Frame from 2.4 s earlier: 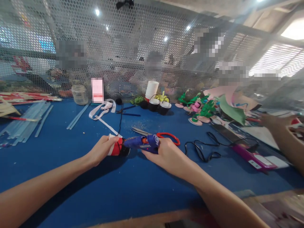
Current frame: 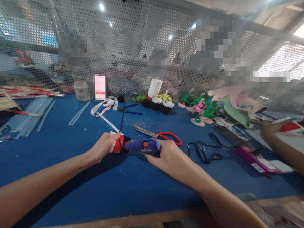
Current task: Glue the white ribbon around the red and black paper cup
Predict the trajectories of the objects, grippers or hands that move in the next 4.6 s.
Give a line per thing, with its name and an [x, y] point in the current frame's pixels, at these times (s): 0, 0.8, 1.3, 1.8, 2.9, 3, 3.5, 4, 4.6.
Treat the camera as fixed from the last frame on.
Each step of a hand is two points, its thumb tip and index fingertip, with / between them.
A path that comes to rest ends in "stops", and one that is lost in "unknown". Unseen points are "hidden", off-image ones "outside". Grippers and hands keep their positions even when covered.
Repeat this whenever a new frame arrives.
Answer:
blue hot glue gun: [145, 146] [147, 139] [148, 139] [148, 138] [146, 146] [144, 149] [148, 139] [147, 135] [157, 116]
left hand: [122, 135]/[124, 143] [122, 137]/[124, 145] [122, 136]/[121, 146] [122, 136]/[121, 147] [122, 136]/[125, 144] [122, 136]/[124, 144] [123, 136]/[121, 147] [122, 137]/[117, 149] [122, 138]/[118, 149]
right hand: [149, 152]/[153, 156] [149, 147]/[153, 152] [149, 146]/[155, 151] [149, 147]/[156, 152] [150, 154]/[154, 157] [150, 154]/[153, 158] [150, 146]/[154, 151] [149, 143]/[155, 148] [156, 121]/[157, 125]

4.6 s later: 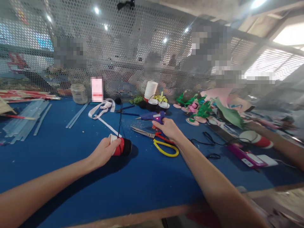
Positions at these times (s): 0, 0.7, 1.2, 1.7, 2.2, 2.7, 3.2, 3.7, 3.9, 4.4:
red and black paper cup: [120, 146] [122, 148] [121, 147] [122, 150] [126, 152] [126, 151] [125, 150] [119, 145] stops
blue hot glue gun: [153, 117] [153, 124] stops
black yarn strand: [120, 123] [126, 125] [132, 126] [132, 128] [130, 129] [127, 130] [126, 129] [123, 123] stops
left hand: [121, 139]/[117, 150] [123, 143]/[114, 154] [121, 138]/[120, 145] [123, 140]/[121, 148] [126, 148]/[121, 158] [125, 149]/[119, 160] [125, 149]/[119, 159] [118, 135]/[117, 139] [120, 133]/[124, 140] [122, 134]/[123, 142]

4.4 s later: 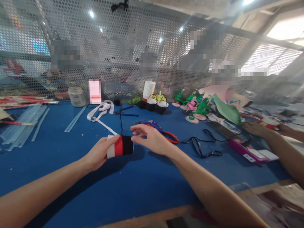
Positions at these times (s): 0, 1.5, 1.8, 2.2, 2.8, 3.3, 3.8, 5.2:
blue hot glue gun: [152, 125] [149, 124] [149, 113] [147, 132] [146, 139] [146, 141] [146, 140] [148, 136]
left hand: [121, 136]/[123, 144] [124, 144]/[116, 156] [121, 143]/[113, 153] [121, 141]/[112, 151] [121, 139]/[113, 150] [122, 140]/[114, 150] [121, 140]/[113, 150] [122, 145]/[112, 154]
right hand: [131, 139]/[129, 131] [151, 124]/[152, 123] [152, 124]/[152, 120] [147, 142]/[148, 146] [147, 147]/[152, 153] [147, 150]/[153, 153] [148, 149]/[154, 153] [148, 145]/[153, 149]

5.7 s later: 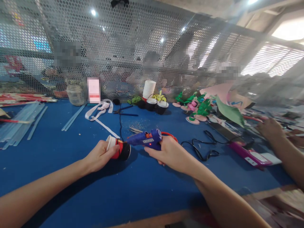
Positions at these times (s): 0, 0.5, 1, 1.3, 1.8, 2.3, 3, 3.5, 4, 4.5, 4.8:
blue hot glue gun: [146, 138] [146, 141] [145, 145] [145, 145] [144, 137] [142, 136] [145, 116] [148, 125] stops
black yarn strand: [121, 126] [121, 126] [121, 126] [121, 126] [121, 126] [121, 126] [121, 126] [121, 126] [117, 131] [127, 127] [127, 129]
left hand: [119, 146]/[108, 155] [119, 144]/[108, 153] [119, 142]/[110, 151] [119, 142]/[110, 151] [119, 146]/[108, 156] [119, 147]/[108, 156] [118, 146]/[107, 157] [118, 147]/[108, 159] [120, 152]/[116, 162] [119, 143]/[110, 157] [120, 146]/[111, 159]
right hand: [146, 148]/[149, 150] [147, 150]/[154, 157] [147, 154]/[153, 158] [148, 154]/[154, 159] [145, 147]/[150, 151] [144, 145]/[152, 153] [147, 120]/[151, 125] [132, 126]/[135, 132] [118, 143]/[119, 143] [126, 131]/[127, 125] [126, 132]/[125, 124]

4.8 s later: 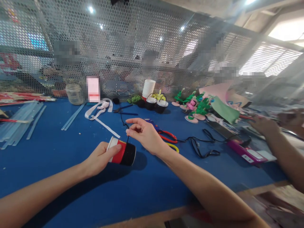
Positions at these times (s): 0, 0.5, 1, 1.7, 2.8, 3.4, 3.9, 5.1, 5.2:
red and black paper cup: [122, 152] [122, 153] [122, 154] [120, 151] [120, 152] [119, 150] [117, 147] [115, 144] [115, 144]
blue hot glue gun: [151, 122] [151, 122] [151, 122] [151, 122] [151, 122] [151, 122] hidden [140, 139] [140, 140]
black yarn strand: [128, 127] [124, 129] [122, 130] [116, 122] stops
left hand: [121, 145]/[113, 158] [120, 150]/[110, 163] [119, 153]/[112, 166] [117, 153]/[110, 167] [124, 145]/[122, 154] [122, 143]/[120, 154] [120, 142]/[112, 154] [118, 136]/[118, 146] [117, 136]/[118, 146]
right hand: [127, 131]/[126, 123] [125, 136]/[123, 128] [124, 138]/[122, 130] [136, 119]/[141, 132] [128, 143]/[120, 142] [148, 118]/[147, 117] unknown

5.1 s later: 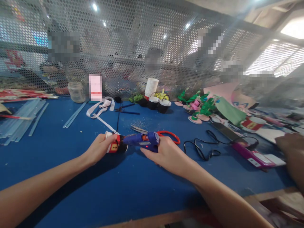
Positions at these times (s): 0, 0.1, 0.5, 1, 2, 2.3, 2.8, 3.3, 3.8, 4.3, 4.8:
blue hot glue gun: [143, 139] [143, 141] [142, 143] [141, 145] [143, 136] [143, 135] [141, 133] [142, 134] [145, 137] [144, 141] [143, 144]
left hand: [119, 135]/[119, 145] [119, 135]/[119, 145] [119, 135]/[121, 144] [119, 135]/[120, 144] [118, 137]/[116, 148] [119, 137]/[115, 149] [118, 139]/[113, 150] [119, 139]/[113, 150] [119, 138]/[113, 149] [119, 137]/[118, 148] [119, 136]/[121, 146]
right hand: [143, 148]/[149, 153] [143, 149]/[149, 153] [144, 152]/[146, 153] [146, 152]/[147, 154] [146, 144]/[151, 148] [145, 143]/[150, 148] [143, 141]/[150, 148] [144, 142]/[149, 148] [147, 145]/[149, 151] [147, 149]/[153, 153] [147, 153]/[150, 155]

